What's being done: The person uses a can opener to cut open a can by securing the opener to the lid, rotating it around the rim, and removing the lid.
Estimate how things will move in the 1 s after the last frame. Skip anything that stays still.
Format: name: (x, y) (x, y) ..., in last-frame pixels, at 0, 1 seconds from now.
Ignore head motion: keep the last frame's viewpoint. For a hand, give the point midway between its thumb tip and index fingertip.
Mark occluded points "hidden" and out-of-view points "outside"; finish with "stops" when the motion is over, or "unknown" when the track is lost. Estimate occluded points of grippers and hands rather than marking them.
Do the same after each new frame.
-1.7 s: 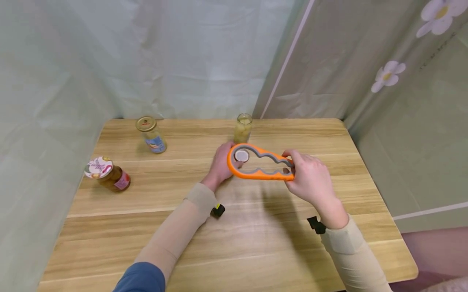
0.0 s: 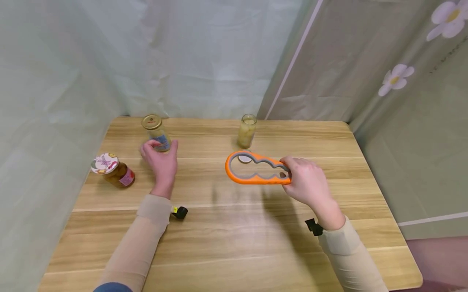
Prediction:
left hand: (158, 142) (151, 127)

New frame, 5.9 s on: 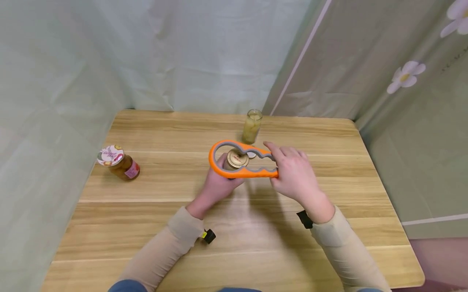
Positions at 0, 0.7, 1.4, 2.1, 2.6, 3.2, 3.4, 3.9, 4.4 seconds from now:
orange and gray jar opener: (244, 161) (240, 163) (236, 164) (235, 165) (235, 167) (236, 168) (235, 168) (236, 171) (236, 173)
glass jar with blue label: (235, 167) (240, 175) (239, 175) (238, 177) stops
gold jar lid with white underside: (238, 158) (245, 164) (243, 165) (243, 167) (243, 168) (244, 168) (243, 169) (244, 171) (245, 172)
left hand: (234, 167) (241, 171) (240, 171) (241, 174) (241, 176) (241, 177) (241, 177) (241, 179) (242, 181)
right hand: (263, 159) (259, 160) (257, 169) (259, 173) stops

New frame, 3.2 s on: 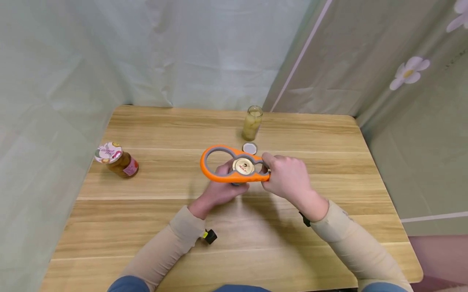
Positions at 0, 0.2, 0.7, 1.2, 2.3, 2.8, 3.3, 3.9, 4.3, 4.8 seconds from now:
orange and gray jar opener: (236, 165) (236, 166) (236, 169) (236, 171) (238, 178) (238, 178) (239, 174) (240, 167) stops
left hand: (241, 175) (242, 175) (242, 177) (242, 179) (244, 185) (244, 189) (244, 188) (241, 190) (241, 185) (239, 179)

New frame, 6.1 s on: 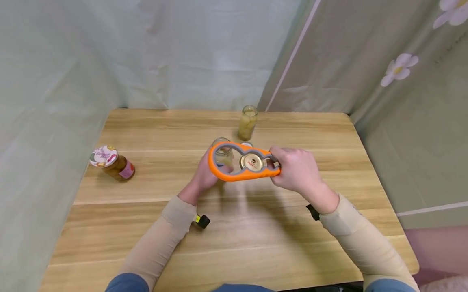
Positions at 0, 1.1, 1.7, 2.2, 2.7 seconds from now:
glass jar with blue label: (222, 155) (216, 134) (216, 126) (218, 123) (222, 119)
left hand: (223, 157) (213, 134) (213, 126) (215, 122) (218, 120)

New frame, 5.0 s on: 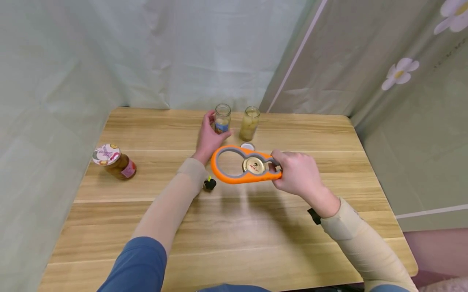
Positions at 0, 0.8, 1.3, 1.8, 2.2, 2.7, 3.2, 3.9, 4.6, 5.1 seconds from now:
orange and gray jar opener: (246, 165) (245, 167) (244, 167) (243, 167) (242, 168) (240, 171) (240, 172) (238, 174) (239, 174) (242, 173)
gold jar lid with white underside: (254, 165) (253, 167) (251, 167) (250, 167) (250, 168) (249, 170) (248, 171) (245, 172) (244, 173) (239, 169)
left hand: (215, 121) (201, 141) (228, 158) (234, 160) (235, 162) (238, 163) (240, 164) (238, 166) (237, 165) (227, 162)
right hand: (270, 169) (269, 171) (267, 170) (267, 169) (267, 169) (265, 169) (265, 169) (262, 169) (261, 167) (266, 168)

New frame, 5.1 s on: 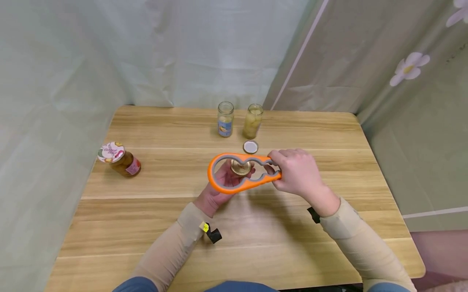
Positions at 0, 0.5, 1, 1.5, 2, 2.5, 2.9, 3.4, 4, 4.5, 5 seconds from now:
orange and gray jar opener: (244, 171) (247, 169) (252, 166) (258, 167) (260, 168) (261, 169) stops
gold jar lid with white underside: (241, 167) (235, 160) (223, 145) (222, 146) (219, 143) (222, 144) (225, 145) stops
left hand: (229, 160) (224, 154) (212, 140) (215, 142) (215, 141) (220, 142) stops
right hand: (268, 167) (270, 165) (273, 164) (278, 166) (279, 167) (283, 167) (284, 167) (286, 169) stops

